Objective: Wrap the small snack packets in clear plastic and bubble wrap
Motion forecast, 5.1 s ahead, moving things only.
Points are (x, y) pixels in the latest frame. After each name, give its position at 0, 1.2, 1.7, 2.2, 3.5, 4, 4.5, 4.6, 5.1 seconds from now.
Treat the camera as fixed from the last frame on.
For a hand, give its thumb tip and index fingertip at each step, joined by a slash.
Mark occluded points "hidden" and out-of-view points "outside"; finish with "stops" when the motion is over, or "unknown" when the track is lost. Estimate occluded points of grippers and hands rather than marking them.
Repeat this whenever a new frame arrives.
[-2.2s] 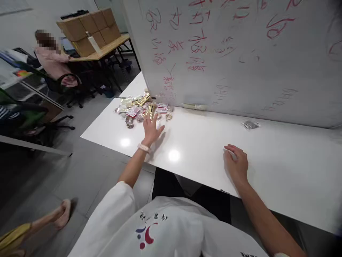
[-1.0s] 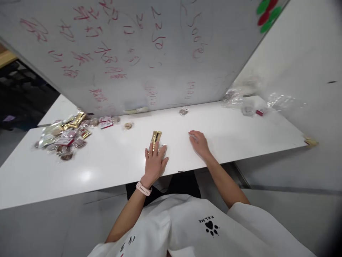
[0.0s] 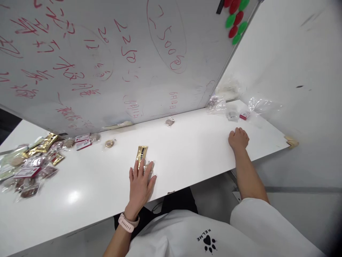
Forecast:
gold foil snack packet: (141, 157) (140, 166) (144, 155) (150, 150) (155, 143) (151, 146) (114, 173) stops
clear plastic wrap sheet: hidden hidden hidden hidden hidden (240, 96) (134, 165) (132, 161) (139, 169)
left hand: (153, 175)/(153, 163) (142, 165)/(143, 153) (154, 162)/(153, 152) (152, 159)/(153, 152) (152, 160)/(155, 147) (152, 159)/(154, 150) (114, 167)/(114, 158) (105, 170)/(111, 160) (113, 183)/(96, 174)
right hand: (232, 132)/(235, 128) (147, 159)/(142, 153) (186, 141)/(184, 137) (262, 128)/(265, 122) unknown

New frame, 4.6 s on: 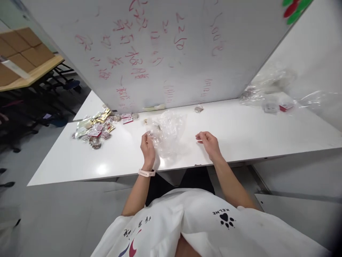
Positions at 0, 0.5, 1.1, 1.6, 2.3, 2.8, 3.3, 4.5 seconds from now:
gold foil snack packet: (161, 134) (161, 134) (161, 134) (161, 134) (159, 131) (150, 132) (187, 139) (187, 137)
clear plastic wrap sheet: (167, 133) (177, 136) (209, 144) (221, 141) (209, 137) (204, 138) (205, 138) (202, 135)
clear plastic wrap sheet: hidden hidden hidden (166, 113) (125, 132) stops
left hand: (149, 135)/(151, 131) (157, 143)/(143, 137) (173, 152)/(168, 140) (159, 122)/(163, 117) (169, 141)/(164, 133) (145, 139)/(150, 135) (180, 154)/(185, 140) (181, 149)/(183, 135)
right hand: (198, 133)/(194, 136) (195, 132)/(195, 130) (241, 147)/(246, 143) (212, 147)/(209, 140) (177, 136)/(179, 128) (175, 145)/(175, 136) (196, 144)/(193, 136) (185, 148)/(182, 138)

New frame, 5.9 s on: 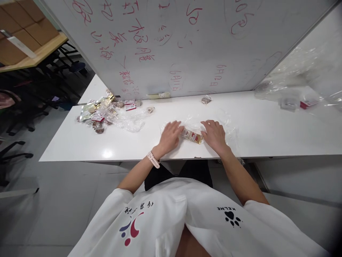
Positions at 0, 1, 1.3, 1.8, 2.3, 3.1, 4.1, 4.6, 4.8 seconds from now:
gold foil snack packet: (192, 136) (184, 142) (191, 143) (183, 141) (187, 144) (186, 129) (191, 134) (218, 120) (230, 113)
clear plastic wrap sheet: (200, 132) (207, 138) (211, 138) (186, 132) (186, 135) (185, 127) (193, 130) (226, 113) (239, 107)
left hand: (176, 135)/(183, 126) (185, 140)/(183, 133) (184, 143)/(186, 138) (182, 148)/(185, 138) (177, 144)/(185, 138) (181, 126)/(183, 123) (191, 122)/(186, 123) (176, 128)/(177, 127) (147, 128)/(148, 124)
right hand: (202, 130)/(200, 124) (186, 145)/(180, 138) (214, 154)/(212, 147) (183, 143)/(177, 137) (187, 147)/(184, 138) (187, 128)/(187, 123) (194, 133)/(195, 124) unknown

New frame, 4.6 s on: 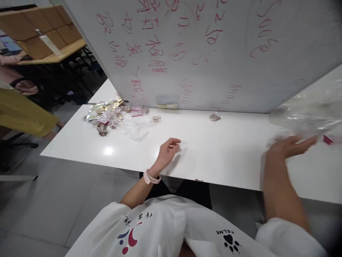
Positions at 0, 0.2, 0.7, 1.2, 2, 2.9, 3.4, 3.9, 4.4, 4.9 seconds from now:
gold foil snack packet: (225, 141) (239, 136) (283, 122) stops
clear plastic wrap sheet: (237, 137) (251, 132) (285, 119) stops
clear plastic wrap sheet: (134, 126) (134, 126) (147, 133) (193, 155) (176, 163) (185, 163) (189, 158) (193, 155) (185, 152) (186, 151)
left hand: (179, 145)/(180, 143) (149, 139)/(151, 135) (166, 149)/(168, 152) (169, 171)/(172, 171) (141, 122)/(137, 126) (172, 154)/(170, 150) (158, 147)/(156, 144) (180, 145)/(179, 143) (152, 127)/(152, 124) (158, 122)/(155, 117)

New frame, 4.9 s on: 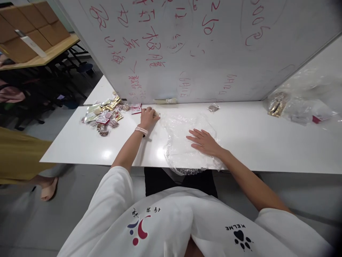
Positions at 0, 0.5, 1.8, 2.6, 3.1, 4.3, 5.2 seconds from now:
clear plastic wrap sheet: (190, 143) (190, 143) (191, 144) (195, 143) (191, 135) (192, 138) (191, 131)
small round snack in clear packet: (157, 115) hidden (148, 116) (195, 162) (195, 162) (194, 156) (186, 144)
small brown snack in clear packet: (150, 110) (153, 111) (148, 113) (199, 155) (199, 155) (196, 154) (189, 143)
left hand: (159, 118)/(156, 113) (153, 118)/(150, 109) (153, 115)/(148, 115) (176, 169)/(181, 167) (167, 145)/(165, 142) (185, 151)/(188, 143) (193, 146)/(194, 133)
right hand: (192, 145)/(186, 138) (195, 145)/(188, 138) (194, 145)/(188, 138) (217, 178)/(211, 160) (215, 141)/(216, 143) (188, 149)/(186, 142) (213, 142)/(212, 138)

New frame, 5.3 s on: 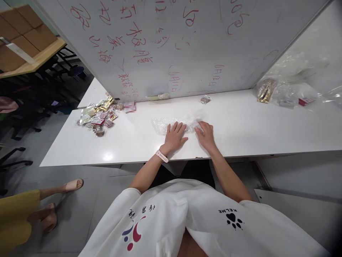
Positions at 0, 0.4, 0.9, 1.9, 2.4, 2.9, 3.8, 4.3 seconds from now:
clear plastic wrap sheet: (181, 124) (173, 127) (177, 127) (182, 125) (184, 126) (185, 121) (287, 85) hidden
small round snack in clear packet: (174, 132) (172, 129) (170, 128) (176, 125) (179, 127) (183, 118) hidden hidden
small brown snack in clear packet: (179, 132) (177, 129) (175, 129) (180, 126) (183, 127) (186, 123) hidden hidden
left hand: (187, 137)/(187, 125) (166, 140)/(161, 133) (173, 122)/(172, 122) (181, 127)/(180, 124) (184, 122)/(179, 117) (182, 118)/(179, 118) (201, 121)/(200, 121) (201, 121)/(201, 122)
right hand: (196, 128)/(194, 123) (182, 127)/(179, 128) (182, 128)/(180, 128) (186, 127)/(185, 126) (184, 130)/(184, 125) (188, 119)/(190, 126) (286, 90)/(286, 88) unknown

